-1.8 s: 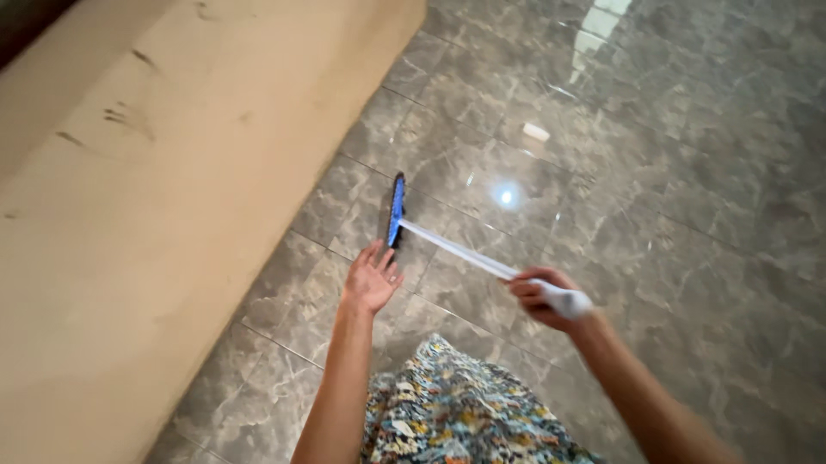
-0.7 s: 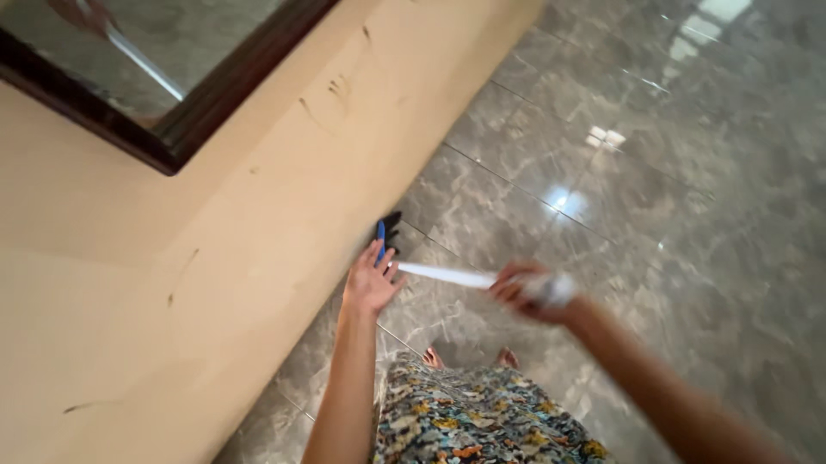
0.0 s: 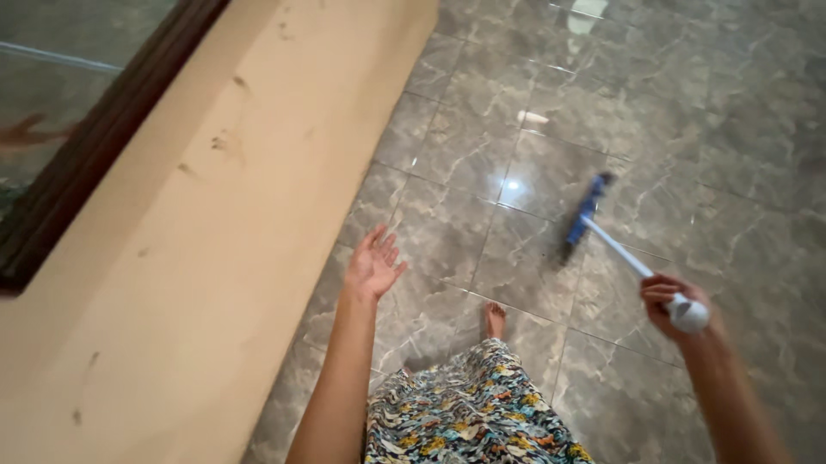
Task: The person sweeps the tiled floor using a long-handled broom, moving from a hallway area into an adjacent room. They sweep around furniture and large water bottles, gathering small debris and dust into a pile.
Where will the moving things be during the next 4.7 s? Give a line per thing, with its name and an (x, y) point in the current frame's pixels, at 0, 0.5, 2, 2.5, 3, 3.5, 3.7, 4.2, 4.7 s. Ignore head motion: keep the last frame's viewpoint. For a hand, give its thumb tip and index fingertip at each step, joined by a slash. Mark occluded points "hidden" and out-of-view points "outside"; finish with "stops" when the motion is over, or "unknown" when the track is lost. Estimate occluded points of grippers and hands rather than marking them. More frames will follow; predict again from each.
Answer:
long-handled blue broom: (623, 253) (724, 276) (648, 94) (537, 37) outside outside (545, 10) outside outside
left hand: (377, 231)/(384, 224) (467, 163)/(464, 164) (446, 23)/(450, 28) (451, 8)/(455, 12) (470, 5)/(470, 9) (465, 30)/(460, 37) (469, 25)/(464, 29) (466, 30)/(459, 34) (439, 33)/(437, 39)
right hand: (658, 270)/(655, 273) (729, 240)/(720, 243) (598, 81)/(590, 84) (586, 18)/(561, 36) outside (559, 5)/(562, 11) (545, 28)/(543, 38) outside (550, 7)/(551, 13)

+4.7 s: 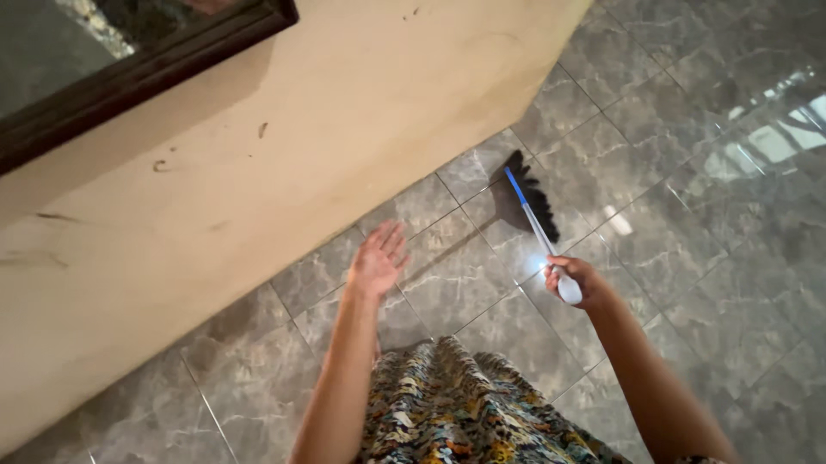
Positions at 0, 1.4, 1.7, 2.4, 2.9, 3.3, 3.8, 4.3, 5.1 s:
long-handled blue broom: (542, 237) (525, 243) (437, 302) (502, 261) (445, 294) (350, 330) (500, 295) (429, 334) (355, 384)
left hand: (380, 229)/(391, 221) (341, 250)/(351, 239) (345, 247)/(354, 235) (323, 272)/(332, 258) (290, 303)/(300, 288) (297, 294)/(307, 280) (341, 279)/(352, 266) (255, 341)/(268, 325) (211, 381)/(229, 363)
right hand: (549, 257)/(547, 264) (526, 305)/(504, 285) (442, 344)/(443, 345) (577, 260)/(546, 276) (456, 320)/(459, 320) (400, 308)/(386, 329) (535, 322)/(527, 327) (413, 363)/(413, 364) (412, 380)/(399, 390)

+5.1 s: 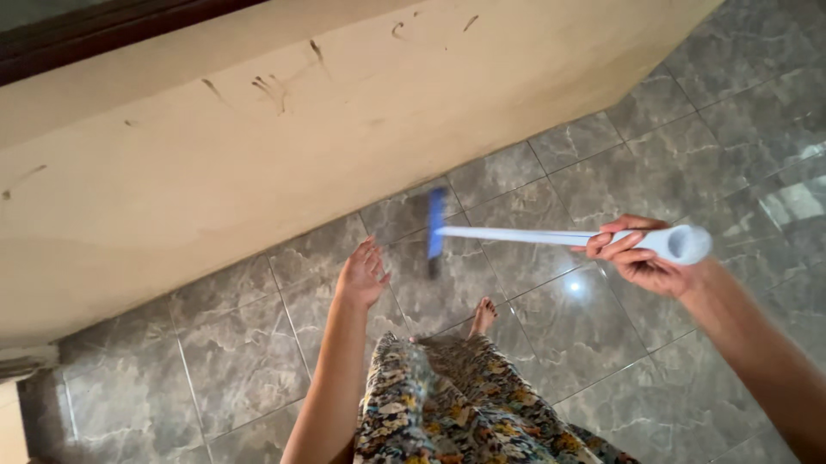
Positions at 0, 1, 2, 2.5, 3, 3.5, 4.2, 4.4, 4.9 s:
long-handled blue broom: (542, 237) (469, 259) (596, 188) (515, 213) (622, 156) (553, 199) (615, 215) (617, 250) (616, 348)
left hand: (368, 242)/(372, 238) (414, 220)/(413, 215) (418, 228)/(413, 222) (422, 217)/(416, 212) (413, 219)/(408, 214) (403, 236)/(398, 232) (468, 207)/(469, 204) (476, 208)/(475, 209) (408, 263)/(413, 259)
right hand: (615, 228)/(584, 248) (502, 259)/(495, 270) (593, 194)/(596, 197) (575, 193)/(560, 207) (672, 127)/(662, 138) (530, 213)/(533, 212) (693, 222)/(690, 230) (678, 274)/(681, 281) (664, 380)/(659, 385)

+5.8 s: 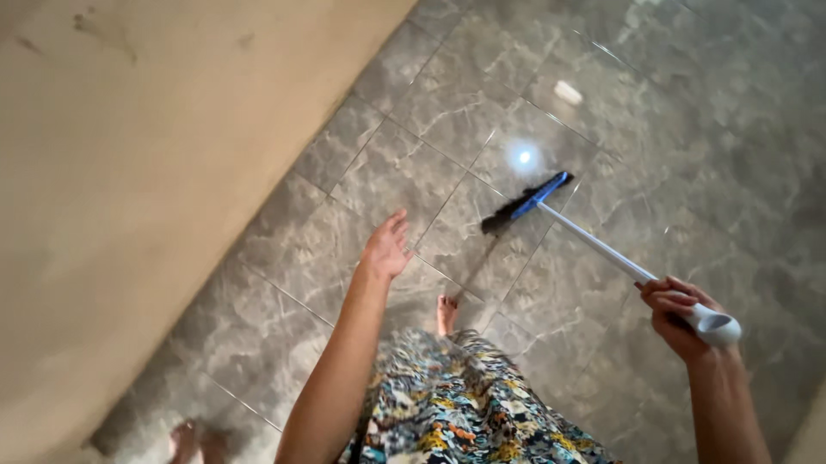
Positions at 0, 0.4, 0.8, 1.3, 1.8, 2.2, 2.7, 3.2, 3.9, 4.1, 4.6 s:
long-handled blue broom: (609, 253) (447, 285) (336, 337) (487, 439) outside outside outside outside outside outside outside
left hand: (401, 215)/(400, 213) (316, 247)/(328, 242) (314, 286)/(325, 279) (397, 390)/(404, 369) outside/(390, 456) outside outside outside outside outside outside
right hand: (671, 276)/(651, 277) (484, 331)/(481, 330) (384, 367)/(382, 373) outside outside outside outside outside outside outside outside

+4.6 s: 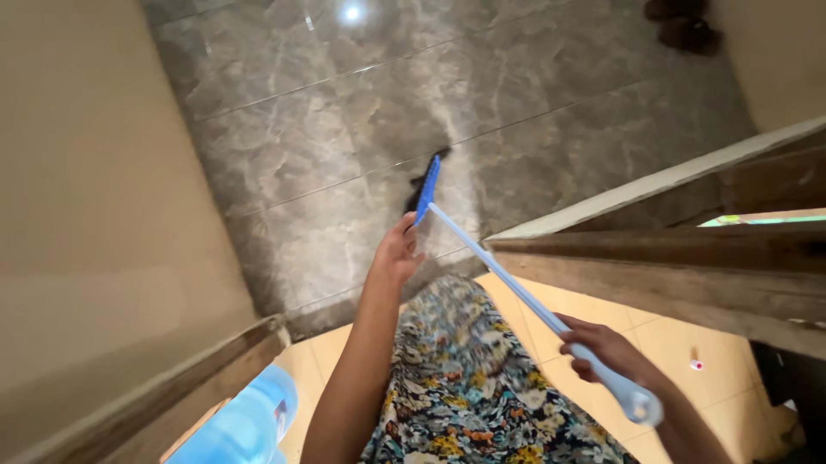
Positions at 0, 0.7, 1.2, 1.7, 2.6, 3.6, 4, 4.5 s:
long-handled blue broom: (514, 286) (352, 295) (602, 460) outside outside outside outside outside
left hand: (411, 217)/(415, 219) (337, 295)/(342, 286) (438, 355)/(440, 337) (429, 398)/(427, 377) (590, 439)/(584, 417) outside/(591, 446) outside/(562, 449) outside/(590, 450)
right hand: (565, 336)/(551, 316) (396, 320)/(388, 315) outside outside outside outside outside outside

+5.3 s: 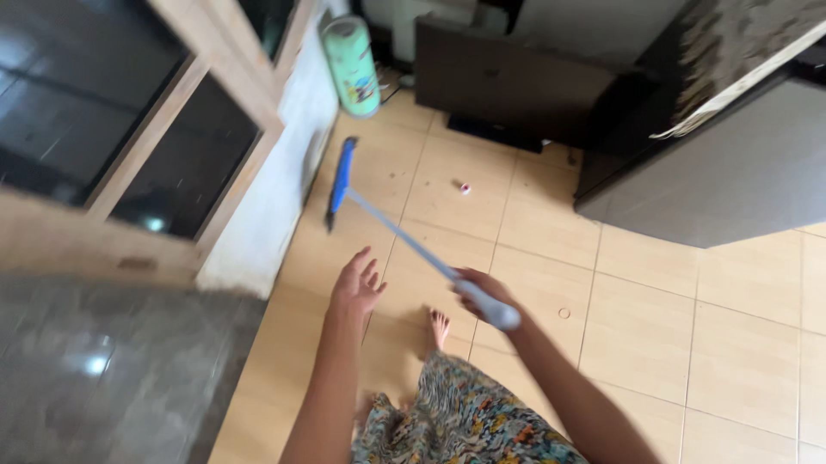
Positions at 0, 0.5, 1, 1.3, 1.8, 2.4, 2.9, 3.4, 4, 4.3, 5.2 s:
long-handled blue broom: (413, 245) (549, 265) (462, 238) (410, 182) (621, 336) (396, 291) (641, 385) (590, 364) (571, 269) (653, 377) (652, 354)
left hand: (367, 250)/(365, 250) (426, 191)/(421, 197) (413, 165)/(408, 178) (402, 154)/(401, 162) (420, 200)/(416, 208) (386, 239)/(388, 240) (406, 241)/(406, 242) (442, 225)/(443, 226) (475, 210)/(471, 210) (504, 212)/(489, 216) (520, 211)/(504, 215)
right hand: (462, 270)/(453, 273) (607, 315)/(597, 320) (498, 302)/(489, 300) (427, 203)/(424, 210) (663, 375)/(652, 391) (425, 315)/(418, 308) (698, 434)/(684, 430) (622, 414)/(617, 399) (598, 310)/(587, 299) (692, 425)/(673, 437) (699, 407)/(680, 404)

